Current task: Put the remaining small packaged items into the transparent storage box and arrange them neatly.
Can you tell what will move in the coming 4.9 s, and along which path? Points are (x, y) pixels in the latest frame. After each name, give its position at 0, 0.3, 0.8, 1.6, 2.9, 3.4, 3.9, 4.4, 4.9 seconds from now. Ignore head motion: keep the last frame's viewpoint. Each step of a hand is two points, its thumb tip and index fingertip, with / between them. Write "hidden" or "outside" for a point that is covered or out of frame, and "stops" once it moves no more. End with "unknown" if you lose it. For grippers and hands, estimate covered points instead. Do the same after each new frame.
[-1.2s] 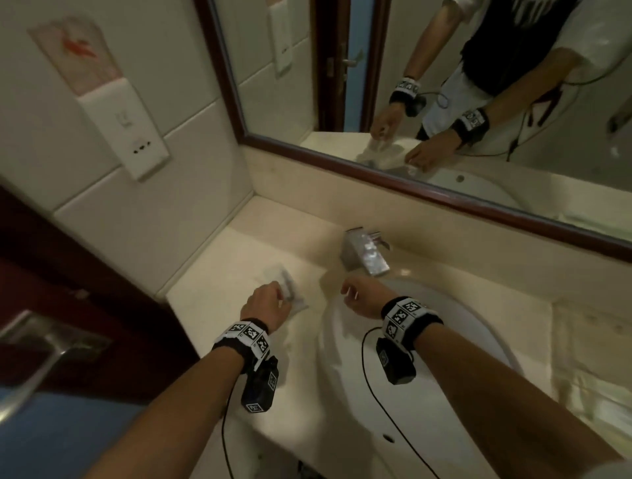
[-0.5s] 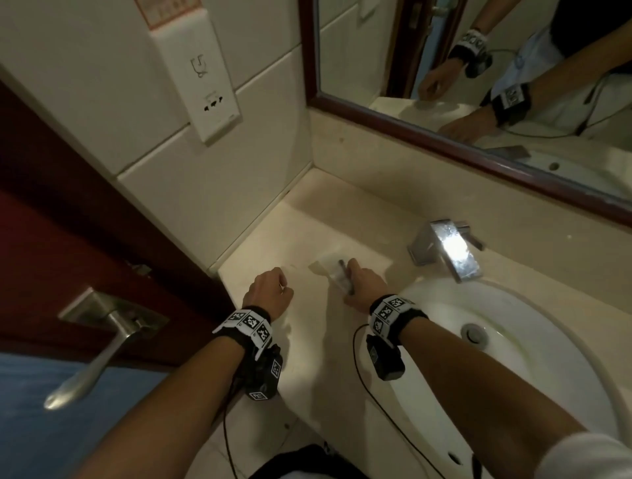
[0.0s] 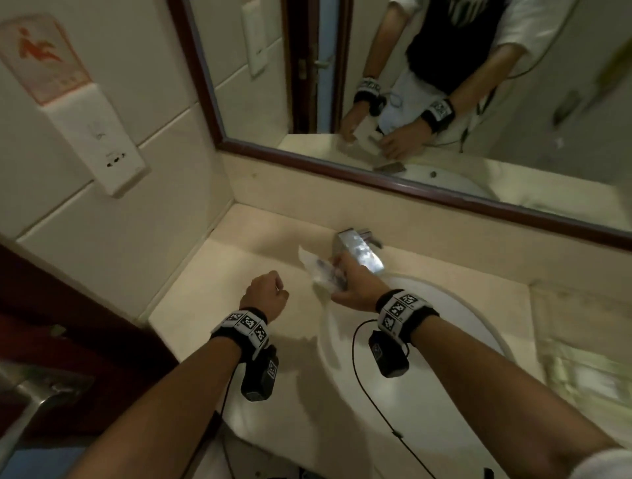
small translucent packet with dark item: (323, 270) (430, 292) (621, 377) (618, 402) outside outside outside outside outside
left hand: (284, 292)/(281, 291) (379, 294)/(377, 296) (526, 334)/(526, 333) (541, 348)/(541, 347) outside/(631, 392) outside/(605, 386) (621, 423)/(597, 381) (613, 422)/(610, 386) (604, 424)/(586, 383)
right hand: (333, 294)/(334, 268) (434, 318)/(431, 298) outside outside/(624, 391) outside outside outside outside/(630, 390) outside

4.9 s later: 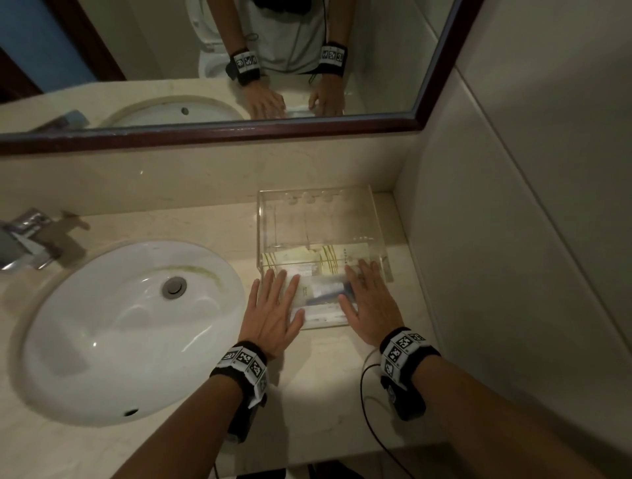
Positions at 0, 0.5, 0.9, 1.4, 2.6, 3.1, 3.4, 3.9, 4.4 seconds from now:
small translucent packet with dark item: (324, 291) (323, 293) (319, 294) (325, 295) (327, 268) (322, 252) (314, 232) stops
transparent storage box drawer: (321, 285) (321, 285) (321, 285) (321, 284) (320, 258) (320, 247) (318, 236) (315, 225) (311, 224)
left hand: (301, 311)/(293, 279) (296, 306)/(284, 282) (298, 309)/(288, 286) (318, 309)/(313, 276) (312, 297)/(309, 264) (307, 287)/(298, 262) (307, 276)/(296, 256) (297, 259)/(291, 245) (284, 250)/(267, 245)
right hand: (341, 295)/(348, 268) (347, 289)/(350, 270) (332, 299)/(340, 275) (334, 303)/(335, 273) (350, 295)/(342, 259) (344, 293)/(344, 257) (342, 273)/(348, 240) (339, 258)/(346, 233) (321, 248)/(329, 243)

